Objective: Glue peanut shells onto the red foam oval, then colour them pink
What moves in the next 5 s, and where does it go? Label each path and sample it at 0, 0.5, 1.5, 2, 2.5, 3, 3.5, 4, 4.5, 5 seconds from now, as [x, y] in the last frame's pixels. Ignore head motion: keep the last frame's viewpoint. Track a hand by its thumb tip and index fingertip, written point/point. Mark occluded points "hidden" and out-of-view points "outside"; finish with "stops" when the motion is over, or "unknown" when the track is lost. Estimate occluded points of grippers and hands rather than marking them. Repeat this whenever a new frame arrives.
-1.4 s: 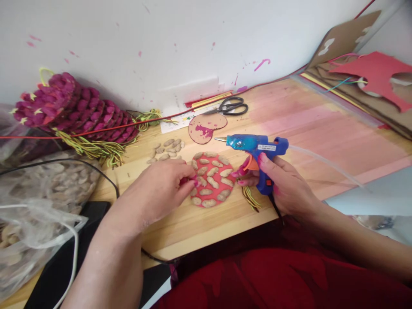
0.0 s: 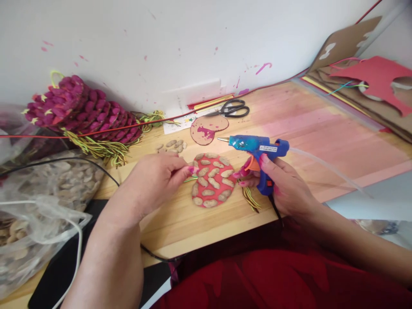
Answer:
left hand: [190, 169]/[181, 183] [155, 140]/[156, 154] [156, 151]/[161, 154] [196, 184]/[197, 185] [202, 188]/[202, 194] [159, 180]/[162, 180] [164, 157]/[163, 158] [159, 160]/[166, 157] [155, 157]/[163, 156] [159, 155]/[159, 157]

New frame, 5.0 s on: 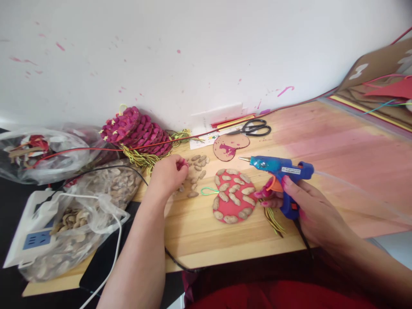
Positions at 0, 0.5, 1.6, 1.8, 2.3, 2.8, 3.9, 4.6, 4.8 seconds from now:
left hand: [186, 168]/[185, 170] [185, 180]/[189, 177] [180, 171]/[186, 170] [182, 177]/[189, 176] [183, 174]/[187, 176] [221, 200]/[221, 204] [218, 196]/[218, 202] stops

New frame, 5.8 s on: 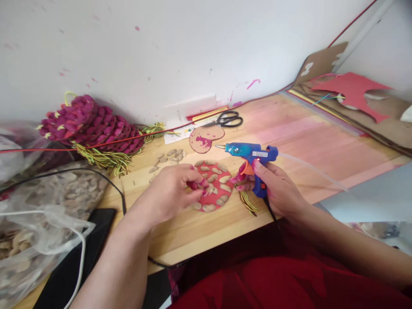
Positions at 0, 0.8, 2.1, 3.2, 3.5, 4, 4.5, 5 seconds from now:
blue hot glue gun: [254, 157] [264, 170] [232, 144] [265, 161] [263, 163] stops
peanut shell half: [204, 185] [190, 162] [208, 166] [189, 156] [190, 159] [191, 160] stops
left hand: [202, 189]/[205, 190] [188, 164]/[187, 168] [208, 171]/[203, 162] [187, 159]/[185, 167] [189, 162]/[185, 169] [189, 162]/[187, 168] [190, 162]/[189, 166] [191, 163]/[191, 166]
right hand: [251, 161]/[246, 169] [256, 183]/[252, 210] [209, 169]/[217, 171] [253, 174]/[247, 190] [249, 176]/[236, 182] [248, 177]/[244, 190] [247, 176]/[240, 186] [248, 174]/[245, 189]

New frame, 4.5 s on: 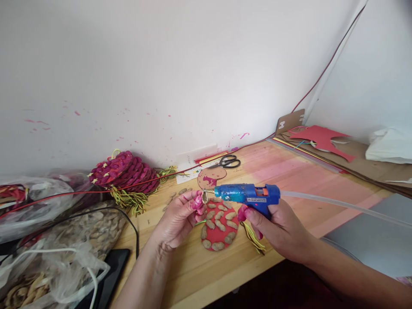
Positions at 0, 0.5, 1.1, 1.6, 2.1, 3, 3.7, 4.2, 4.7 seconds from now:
blue hot glue gun: [254, 197] [253, 197] [254, 197] [255, 197] [255, 196] [253, 207] stops
right hand: [244, 209]/[241, 218] [245, 207]/[245, 221] [245, 206]/[244, 219] [246, 207]/[246, 220] [246, 206]/[248, 220] [245, 218]/[246, 229] [246, 219]/[253, 234] [245, 219]/[252, 232] [244, 218]/[250, 230]

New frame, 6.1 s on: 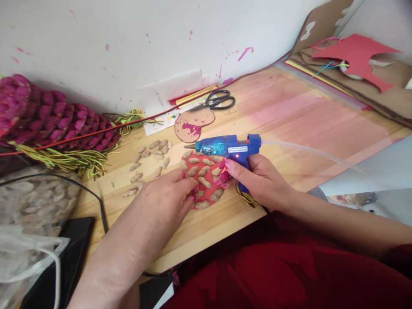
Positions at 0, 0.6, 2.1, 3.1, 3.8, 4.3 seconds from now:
left hand: [194, 193]/[195, 199] [195, 194]/[197, 199] [185, 184]/[188, 188] [193, 186]/[195, 195] stops

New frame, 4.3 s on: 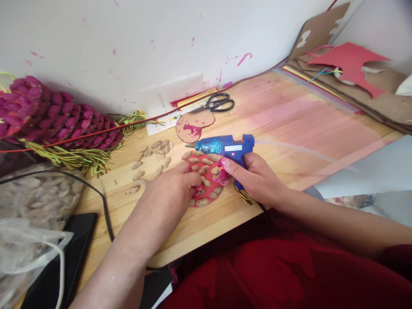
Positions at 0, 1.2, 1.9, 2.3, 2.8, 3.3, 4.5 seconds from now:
blue hot glue gun: [229, 149] [231, 150] [229, 150] [231, 151] [231, 150] [229, 151] [270, 151]
red foam oval with shells and tassel: [203, 179] [205, 178] [204, 176] [205, 175] [205, 175] [205, 174] [206, 170]
left hand: [194, 184]/[195, 195] [204, 213]/[202, 189] [214, 210]/[204, 187] [213, 210]/[205, 188] [212, 209]/[207, 188] [214, 208]/[206, 187] [187, 195]/[171, 173]
right hand: [220, 159]/[219, 170] [222, 161]/[219, 167] [222, 163]/[216, 165] [223, 162]/[216, 166] [222, 162]/[215, 166] [222, 163]/[218, 166] [266, 157]/[257, 168]

